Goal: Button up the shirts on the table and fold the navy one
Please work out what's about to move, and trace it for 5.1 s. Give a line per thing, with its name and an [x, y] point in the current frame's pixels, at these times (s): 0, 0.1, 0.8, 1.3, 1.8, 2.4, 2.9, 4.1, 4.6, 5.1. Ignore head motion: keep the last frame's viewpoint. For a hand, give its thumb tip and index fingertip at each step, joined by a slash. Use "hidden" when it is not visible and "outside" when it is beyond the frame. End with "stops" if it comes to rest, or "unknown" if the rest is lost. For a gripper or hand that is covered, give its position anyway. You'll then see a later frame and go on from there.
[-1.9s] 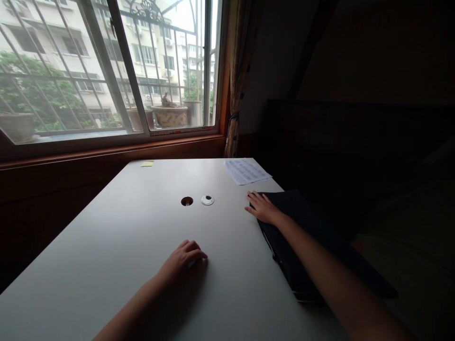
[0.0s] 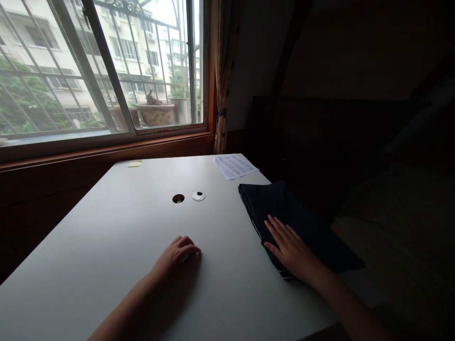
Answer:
left hand: [195, 255]/[200, 254] [195, 255]/[201, 254] [196, 254]/[201, 254] [195, 255]/[201, 254] [195, 256]/[200, 256] [196, 265]/[201, 242] [178, 273]/[183, 235] [184, 265]/[185, 233] unknown
right hand: [266, 245]/[264, 221] [267, 252]/[264, 226] [254, 199]/[255, 187] [246, 198]/[248, 191] [284, 216]/[285, 207] [248, 264]/[239, 238] [193, 270]/[189, 231] unknown

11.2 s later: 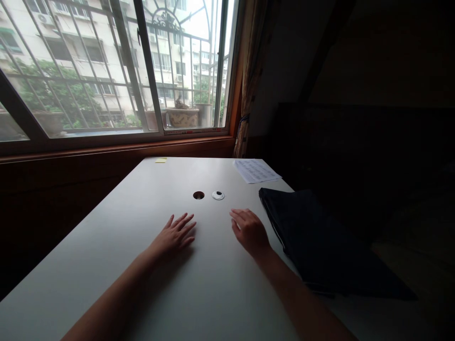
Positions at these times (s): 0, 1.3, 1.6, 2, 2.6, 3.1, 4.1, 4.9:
navy polo shirt: [323, 243] [299, 247] [272, 247] [263, 247] [213, 239] [222, 230] [216, 230] [233, 231]
left hand: [192, 240]/[198, 224] [192, 240]/[198, 223] [203, 254]/[213, 229] [209, 249]/[214, 249] [168, 217]/[166, 216] [183, 234]/[190, 229] [160, 207]/[159, 209] [202, 267]/[219, 263]
right hand: [235, 221]/[229, 213] [223, 236]/[216, 233] [212, 288]/[204, 281] [217, 301]/[208, 297] [239, 242]/[230, 223] [264, 204]/[266, 200] [273, 201]/[276, 196] [211, 260]/[205, 228]

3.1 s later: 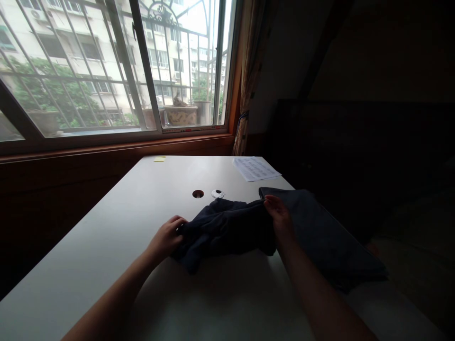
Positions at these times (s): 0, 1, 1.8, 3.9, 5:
navy polo shirt: [222, 229] [216, 230] [233, 230] [208, 226] [216, 221]
left hand: [182, 233]/[189, 229] [158, 207]/[157, 208] [202, 267]/[219, 263] [124, 207]/[119, 198] [132, 200]/[134, 202]
right hand: [264, 202]/[266, 198] [274, 199]/[276, 194] [211, 259]/[205, 227] [295, 205]/[312, 198] [278, 199]/[274, 203]

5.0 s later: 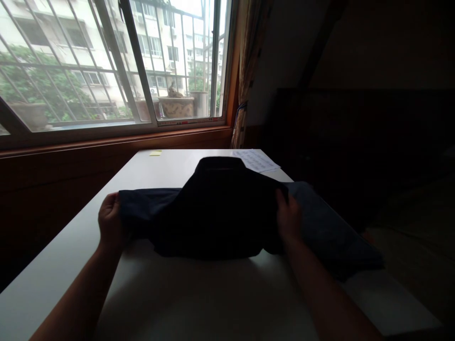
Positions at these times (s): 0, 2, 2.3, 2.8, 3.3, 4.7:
navy polo shirt: [212, 216] [194, 261] [192, 263] [192, 271] [193, 276] [198, 276]
left hand: [124, 196]/[127, 197] [135, 221]/[140, 214] [160, 217]/[163, 210] [157, 235]/[164, 234] [201, 227]/[203, 226] [222, 229]/[220, 229]
right hand: [277, 191]/[273, 196] [230, 274]/[230, 284] [223, 228]/[224, 233] [222, 227]/[217, 221] [223, 225]/[222, 226] [224, 225]/[221, 222]

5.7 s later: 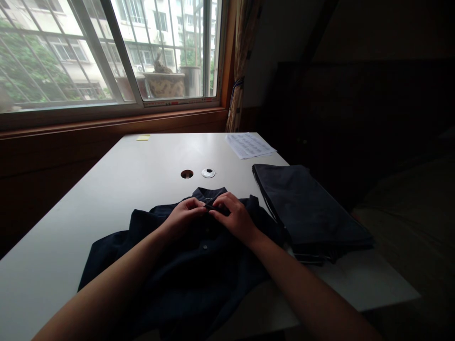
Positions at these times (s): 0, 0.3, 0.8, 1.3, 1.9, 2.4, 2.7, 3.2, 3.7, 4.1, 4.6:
left hand: [206, 210]/[202, 211] [206, 212]/[201, 209] [208, 219]/[205, 213] [208, 213]/[203, 209] [210, 214]/[207, 210] [210, 216]/[208, 205] [208, 214]/[207, 207] [204, 209]/[212, 206] [209, 212]/[213, 214] [208, 220]/[208, 217] [206, 218]/[204, 218]
right hand: [213, 212]/[214, 207] [213, 210]/[215, 211] [212, 210]/[214, 209] [212, 215]/[212, 207] [214, 215]/[213, 207] [213, 212]/[213, 205] [213, 214]/[211, 206] [224, 203]/[220, 203] [237, 195]/[233, 194] [238, 194]/[233, 194] [236, 195]/[230, 195]

